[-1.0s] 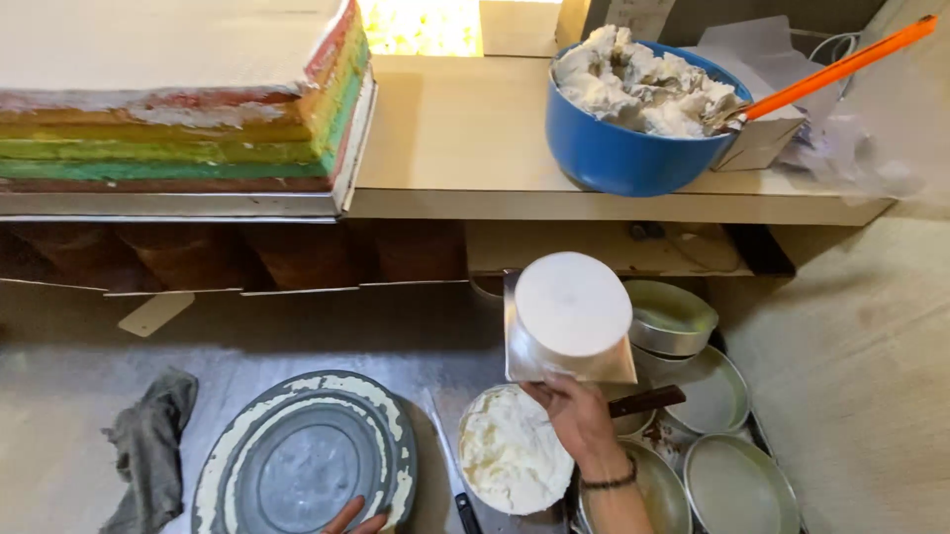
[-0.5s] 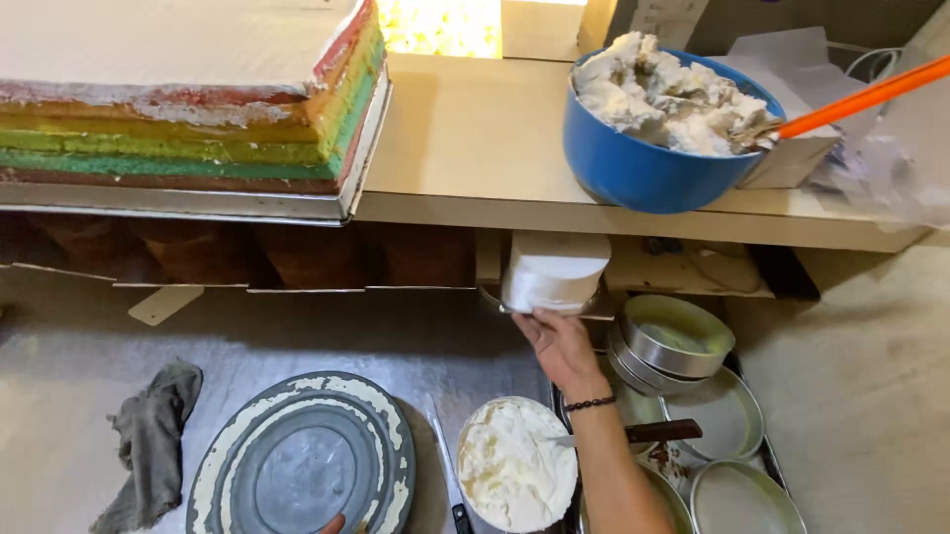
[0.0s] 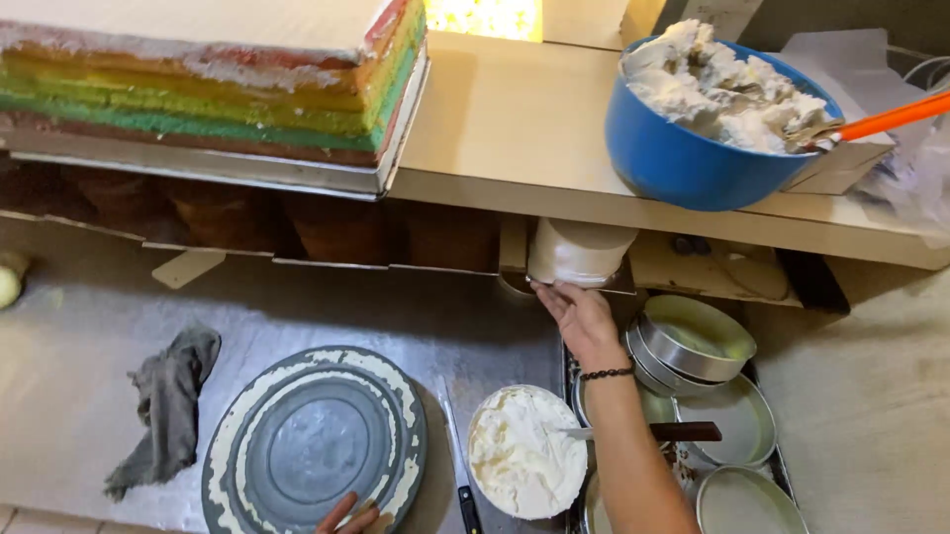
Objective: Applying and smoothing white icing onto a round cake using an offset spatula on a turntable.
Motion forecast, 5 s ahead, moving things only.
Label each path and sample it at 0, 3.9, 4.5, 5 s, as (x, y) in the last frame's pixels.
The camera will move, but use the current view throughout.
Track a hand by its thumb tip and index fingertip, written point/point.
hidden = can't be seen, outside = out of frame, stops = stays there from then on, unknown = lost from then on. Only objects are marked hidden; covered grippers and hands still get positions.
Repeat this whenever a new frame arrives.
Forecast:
round chocolate cake on foil board: (450, 237) (450, 237) (422, 241) (366, 419)
left hand: (337, 507)/(372, 490) outside outside outside/(275, 522)
right hand: (558, 283)/(557, 278) (508, 301)/(493, 297) (482, 270)/(479, 271) (458, 460)/(465, 439)

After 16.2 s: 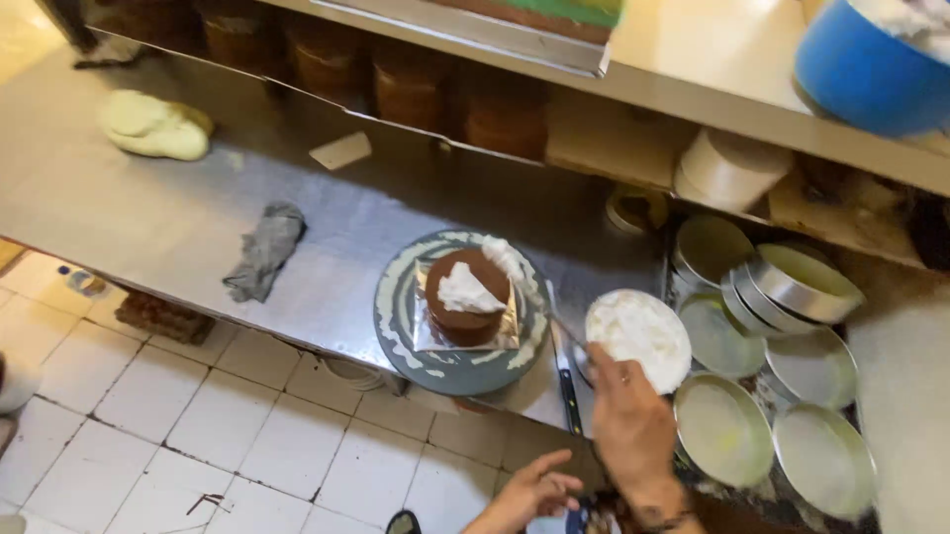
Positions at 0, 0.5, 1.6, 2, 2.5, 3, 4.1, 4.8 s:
wooden-handled spatula: (552, 316) (689, 355) (634, 362) (671, 360) (532, 324) (643, 286) (690, 353) (691, 390)
left hand: (558, 491)/(566, 458) (549, 411)/(529, 363) (540, 469)/(537, 405) (534, 505)/(536, 444) (532, 490)/(536, 460) (526, 509)/(539, 473) (594, 407)/(559, 364) (590, 409)/(560, 362)
right hand: (609, 381)/(596, 348) (720, 385)/(712, 363) (653, 406)/(646, 387) (691, 416)/(683, 387) (566, 379)/(565, 347) (688, 363)/(688, 331) (704, 380)/(716, 374) (733, 430)/(710, 396)

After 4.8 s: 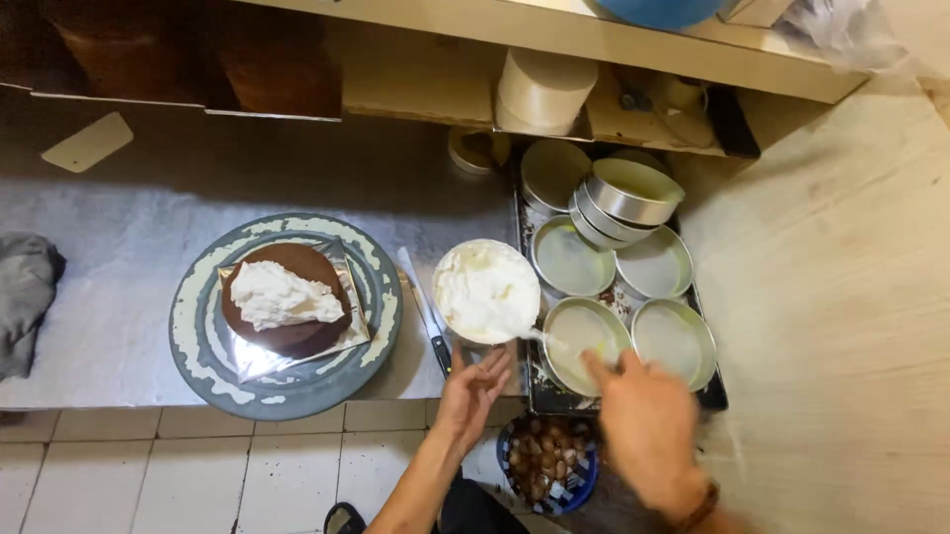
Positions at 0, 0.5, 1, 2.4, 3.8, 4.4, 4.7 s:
gray cake turntable: (285, 316) (285, 316) (285, 316) (270, 294) (267, 313) (253, 319) (262, 316)
wooden-handled spatula: (572, 350) (594, 330) stops
black-handled icing spatula: (427, 316) (427, 316) (451, 347) (415, 275) (364, 312) (346, 330) (324, 336)
left hand: (488, 380)/(456, 335) (423, 462)/(428, 473) unknown
right hand: (614, 379)/(591, 350) (523, 398)/(526, 397) (455, 405)/(469, 371) (439, 354)/(461, 334) (431, 371)/(420, 333) (438, 381)/(407, 347) (419, 391)/(395, 356)

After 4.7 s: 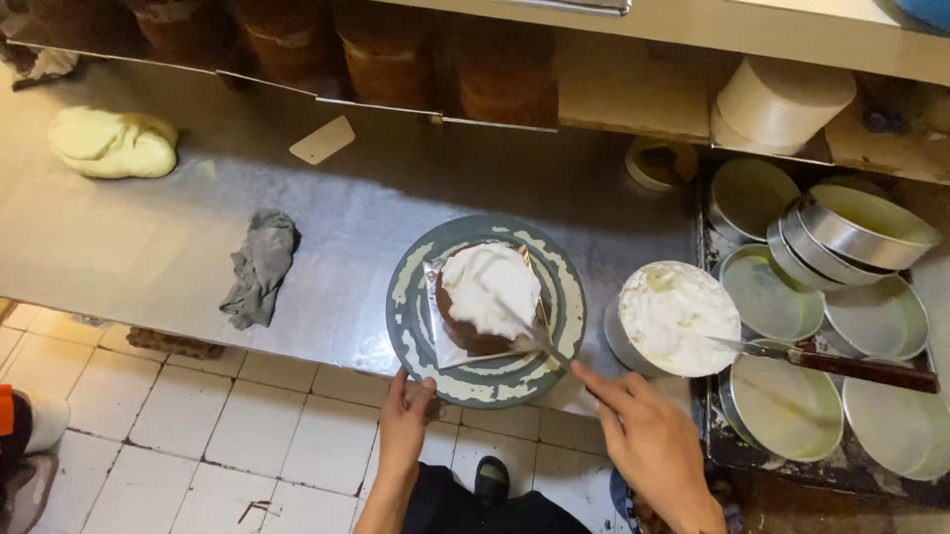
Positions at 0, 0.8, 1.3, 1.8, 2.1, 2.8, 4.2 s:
black-handled icing spatula: (540, 337) (535, 352) (568, 330) (561, 345) (567, 344) (587, 339) (553, 342)
left hand: (428, 382)/(417, 363) (442, 396)/(432, 377) (429, 383)/(428, 371) (404, 365)/(404, 353) (417, 377)/(415, 361) (407, 361)/(406, 346) (413, 366)/(417, 364)
right hand: (607, 402)/(581, 364) (608, 420)/(583, 379) (615, 409)/(602, 363) (612, 407)/(581, 365) (611, 411)/(593, 367) (618, 410)/(605, 366) (613, 424)/(595, 379)

